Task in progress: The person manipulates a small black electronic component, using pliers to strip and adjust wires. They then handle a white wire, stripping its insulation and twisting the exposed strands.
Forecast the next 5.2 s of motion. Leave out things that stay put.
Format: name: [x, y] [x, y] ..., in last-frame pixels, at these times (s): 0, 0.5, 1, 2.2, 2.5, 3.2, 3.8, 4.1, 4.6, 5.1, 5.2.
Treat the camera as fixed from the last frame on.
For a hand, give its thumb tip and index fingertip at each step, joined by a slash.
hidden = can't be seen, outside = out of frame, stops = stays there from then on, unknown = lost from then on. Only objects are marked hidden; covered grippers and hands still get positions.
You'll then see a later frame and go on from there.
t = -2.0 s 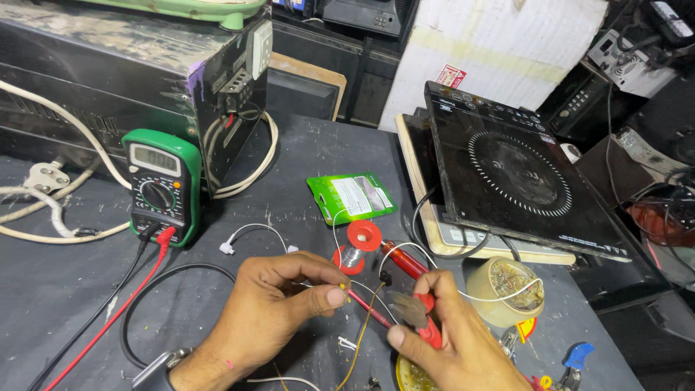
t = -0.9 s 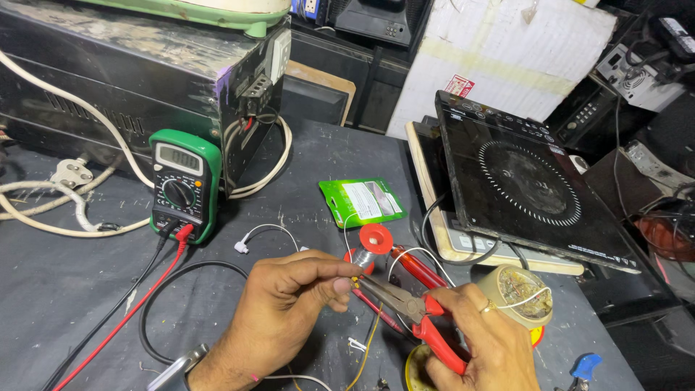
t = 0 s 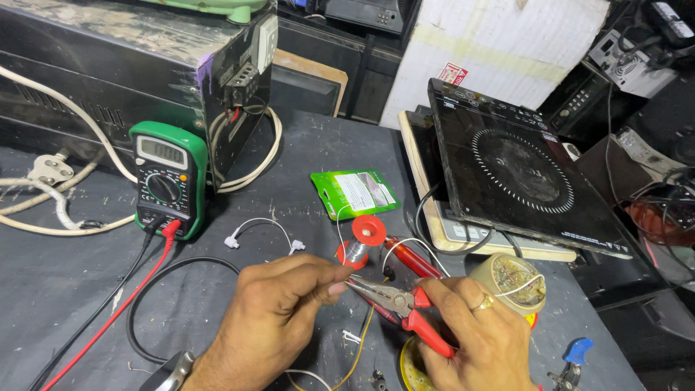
red-handled needle-nose pliers: [406, 305] [404, 303] [411, 308] [413, 317] [417, 322] [422, 318] [421, 319] [404, 306] [409, 303] stops
yellow wire with small black component: [355, 363] [362, 358] [364, 354] [339, 369] [335, 373] [337, 371] [340, 369] [344, 367] [346, 363] stops
left hand: [333, 290]/[346, 270] [340, 281]/[350, 263] [328, 270]/[341, 257] [325, 315]/[342, 291] [326, 323]/[342, 307] [343, 313]/[358, 300] [341, 303]/[358, 292] [340, 290]/[350, 274] [335, 286]/[348, 267] stops
right hand: [420, 323]/[425, 284] [418, 316]/[426, 282] [425, 329]/[420, 295] [430, 350]/[406, 306] [439, 357]/[405, 316] [439, 355]/[409, 322] [436, 353]/[407, 318] [421, 345]/[407, 293] [428, 333]/[425, 286] [420, 325]/[430, 281] [421, 325]/[429, 280]

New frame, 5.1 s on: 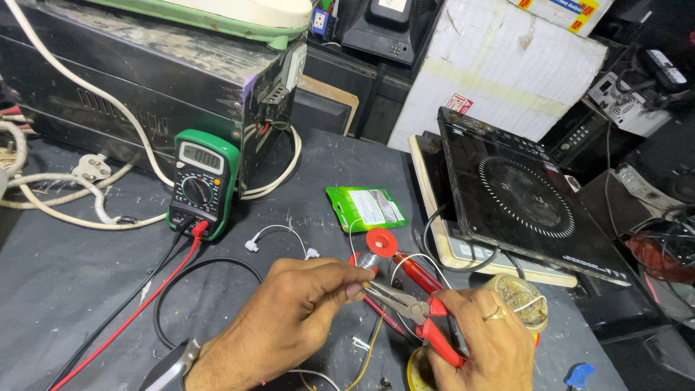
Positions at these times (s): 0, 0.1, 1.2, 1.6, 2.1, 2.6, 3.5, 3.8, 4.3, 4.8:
red-handled needle-nose pliers: [422, 313] [422, 312] [430, 306] [419, 306] [413, 324] [413, 320] [420, 314] [422, 321] [422, 325] [420, 341]
yellow wire with small black component: [365, 365] [365, 365] [348, 359] [345, 368] [359, 379] [362, 377] [367, 367] [365, 371] [364, 372] [360, 377]
left hand: [356, 295]/[369, 274] [356, 295]/[370, 274] [352, 295]/[365, 277] [350, 287]/[366, 268] [359, 310]/[371, 288] [356, 306]/[364, 284] [373, 300]/[375, 275] [372, 295]/[376, 284] [370, 309]/[378, 301] [368, 317]/[378, 312]
right hand: [431, 338]/[443, 295] [432, 338]/[442, 294] [439, 320]/[446, 287] [410, 331]/[437, 286] [413, 347]/[434, 286] [418, 347]/[431, 279] [421, 323]/[428, 310] [419, 334]/[424, 319] [420, 340]/[421, 324] [419, 368]/[421, 357]

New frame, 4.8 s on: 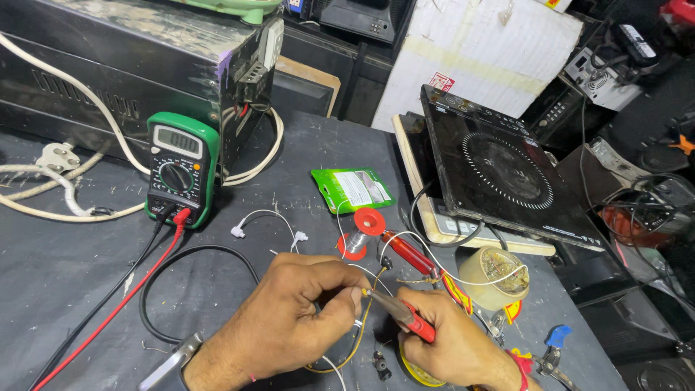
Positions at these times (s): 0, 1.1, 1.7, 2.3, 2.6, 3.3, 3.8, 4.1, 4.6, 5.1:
red-handled needle-nose pliers: [407, 316] [395, 279] [402, 291] [399, 291] [399, 294] [396, 289] [387, 296] [383, 307] [388, 324] [411, 281]
yellow wire with small black component: [351, 354] [317, 359] [346, 346] [334, 349] [333, 352] [336, 353] [325, 351] [322, 356] stops
left hand: [356, 295]/[367, 290] [312, 269]/[326, 266] [339, 270]/[360, 272] [334, 282]/[355, 276] [321, 299]/[346, 279] [347, 289]/[359, 267] [342, 290]/[351, 278] [331, 294]/[339, 277] [339, 299]/[352, 295] [335, 301]/[346, 305]
right hand: [407, 341]/[409, 331] [388, 314]/[394, 265] [406, 315]/[410, 265] [403, 310]/[405, 264] [405, 301]/[408, 260] [394, 292]/[405, 286] [382, 306]/[390, 295] [378, 329]/[381, 318] [392, 383]/[396, 355] [392, 319]/[390, 279]

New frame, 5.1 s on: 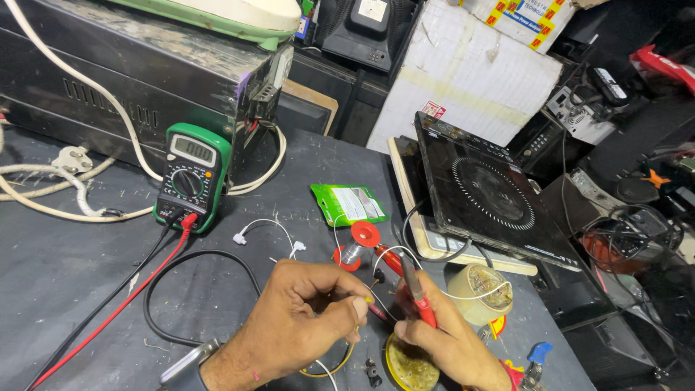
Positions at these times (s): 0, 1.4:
yellow wire with small black component: [346, 357] [364, 352]
left hand: [357, 306]/[365, 311] [366, 328]/[375, 305]
right hand: [400, 329]/[398, 292] [383, 311]/[381, 299]

